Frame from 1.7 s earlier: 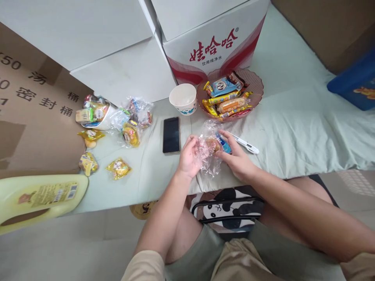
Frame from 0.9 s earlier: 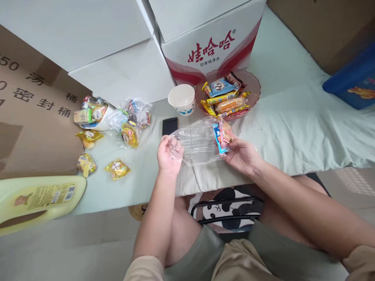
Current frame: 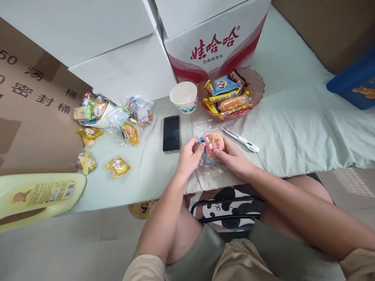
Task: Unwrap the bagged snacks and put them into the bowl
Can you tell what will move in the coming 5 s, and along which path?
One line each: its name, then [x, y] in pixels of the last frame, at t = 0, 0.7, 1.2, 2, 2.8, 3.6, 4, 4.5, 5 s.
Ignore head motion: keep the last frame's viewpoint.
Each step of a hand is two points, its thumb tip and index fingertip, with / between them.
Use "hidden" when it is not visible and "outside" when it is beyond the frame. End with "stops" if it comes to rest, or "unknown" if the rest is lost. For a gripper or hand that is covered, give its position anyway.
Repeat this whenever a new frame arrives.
clear plastic wrap: [206, 148] [191, 143] [162, 147] [170, 145] [184, 148] [205, 169] [206, 157] [204, 144] [197, 148]
blue and pink snack packets: [212, 146] [226, 137] [204, 139] [204, 141] [204, 148] stops
left hand: [207, 143]/[202, 150] [163, 136]/[159, 151] [138, 147]/[140, 156] [145, 143]/[147, 153] [159, 141]/[157, 151] [171, 138]/[174, 153] [185, 147]/[174, 137] [182, 144]/[174, 135] [175, 147]/[166, 134]
right hand: [212, 148]/[209, 139] [227, 141]/[226, 126] [211, 142]/[209, 132] [213, 152]/[204, 142] [210, 155]/[205, 150] [210, 151]/[207, 143] [223, 139]/[222, 130] [224, 141]/[233, 114] [227, 138]/[239, 114]

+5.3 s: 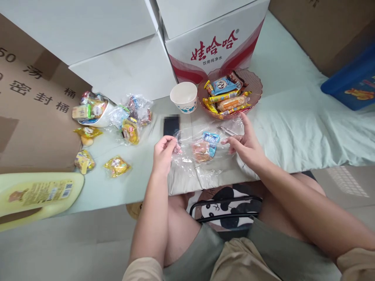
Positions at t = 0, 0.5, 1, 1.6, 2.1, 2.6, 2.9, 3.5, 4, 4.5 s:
clear plastic wrap: [196, 152] [196, 152] [205, 158] [204, 160] [204, 160] [205, 160] [207, 162] [203, 160] [204, 146] [197, 146]
left hand: [179, 140]/[175, 142] [170, 137]/[166, 139] [189, 143]/[185, 143] [187, 143]/[185, 143] [188, 143]/[185, 143] [188, 144]/[186, 145] [193, 147]/[192, 149] [183, 142]/[182, 142] [189, 149]/[180, 132] [166, 139]/[164, 137]
right hand: [226, 138]/[238, 113] [227, 138]/[237, 114] [221, 145]/[217, 138] [217, 147]/[214, 143] [221, 144]/[219, 142] [219, 146]/[218, 145] [218, 150]/[215, 150] [223, 142]/[221, 138] [226, 136]/[234, 116] [226, 140]/[234, 116]

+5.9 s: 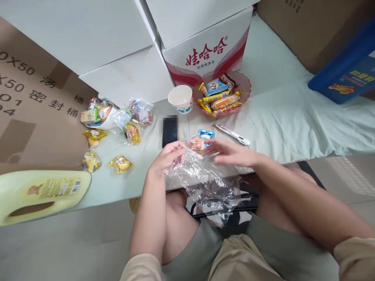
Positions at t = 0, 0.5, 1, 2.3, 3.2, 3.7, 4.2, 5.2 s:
clear plastic wrap: [202, 180] [198, 155] [198, 154] [194, 146] [201, 148] [197, 148] [164, 135] hidden
left hand: [187, 150]/[182, 152] [178, 134]/[197, 142] [186, 151]/[189, 154] [183, 143]/[183, 143] [197, 148]/[194, 139] [196, 148]/[191, 144] [159, 135]/[152, 141] unknown
right hand: [213, 159]/[205, 147] [202, 146]/[206, 147] [213, 146]/[212, 156] [213, 137]/[210, 140] [205, 146]/[204, 142] [201, 150]/[204, 146] [202, 147]/[209, 155] [200, 143]/[199, 151]

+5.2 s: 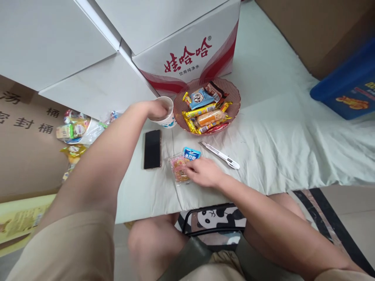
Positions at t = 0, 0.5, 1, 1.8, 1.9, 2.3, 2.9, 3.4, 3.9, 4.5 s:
white utility knife: [221, 155] [221, 155] [221, 155] [220, 155] [220, 154] [213, 164] [186, 185] [226, 154] [207, 187] [207, 187]
clear plastic wrap: [109, 156] [109, 156] [100, 158] [176, 157] [178, 158] [177, 166] [180, 169] [181, 168] [185, 178] [191, 174]
bunch of yellow snack packets: [110, 155] [110, 155] [100, 160] [175, 163] [176, 164] [173, 172] [177, 174] [177, 173] [182, 177] [189, 171]
right hand: [184, 169]/[184, 174] [185, 169]/[188, 175] [186, 172]/[196, 178] [228, 159]/[226, 153] [229, 160]/[226, 153] [224, 165]/[222, 159] [203, 175]/[200, 168] [234, 149]/[234, 143] [197, 177]/[193, 165] [201, 171]/[201, 159]

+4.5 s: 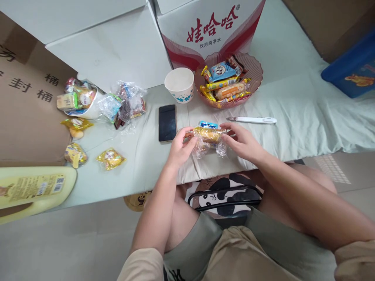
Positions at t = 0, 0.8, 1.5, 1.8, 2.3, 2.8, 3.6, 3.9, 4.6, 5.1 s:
clear plastic wrap: [208, 142] [209, 143] [207, 129] [206, 136] [200, 135] [198, 138] [206, 141] [205, 143] stops
bunch of yellow snack packets: [208, 137] [209, 137] [207, 131] [212, 136] [211, 132] [210, 137] [211, 140] [209, 142] [208, 145] [207, 145]
left hand: [198, 137]/[195, 130] [197, 136]/[196, 134] [205, 142]/[197, 128] [197, 136]/[194, 122] [185, 136]/[181, 134] [178, 131]/[176, 134] [202, 142]/[198, 145] [198, 138]/[195, 142] stops
right hand: [221, 136]/[218, 128] [221, 138]/[217, 133] [224, 134]/[218, 122] [229, 130]/[230, 125] [228, 135]/[225, 126] [223, 150]/[222, 152] [217, 150]/[209, 129] [218, 152]/[206, 131] [215, 151]/[204, 136] [215, 148]/[204, 137]

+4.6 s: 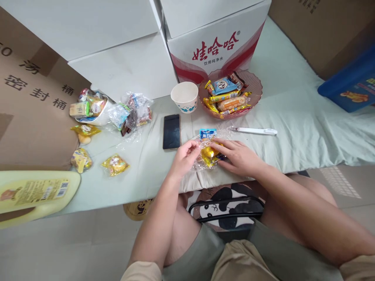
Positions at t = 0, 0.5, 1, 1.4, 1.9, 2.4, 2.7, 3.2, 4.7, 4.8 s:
clear plastic wrap: [207, 155] [206, 154] [207, 155] [206, 153] [200, 160] [200, 160] [201, 159] [203, 153] [201, 156] [199, 154]
bunch of yellow snack packets: [211, 154] [210, 154] [211, 155] [211, 154] [207, 157] [206, 155] [208, 155] [209, 154] hidden [270, 88]
left hand: [203, 148]/[199, 152] [203, 148]/[199, 153] [201, 152]/[200, 156] [200, 155]/[199, 156] [193, 146]/[191, 151] [193, 145]/[189, 151] [194, 147]/[191, 152] [197, 147]/[197, 153] [173, 133]/[173, 139] [172, 133]/[173, 139]
right hand: [218, 160]/[208, 145] [218, 157]/[208, 146] [218, 159]/[208, 147] [216, 158]/[207, 147] [213, 166]/[203, 152] [213, 167]/[203, 157] [215, 161]/[203, 147] [215, 162]/[203, 142] unknown

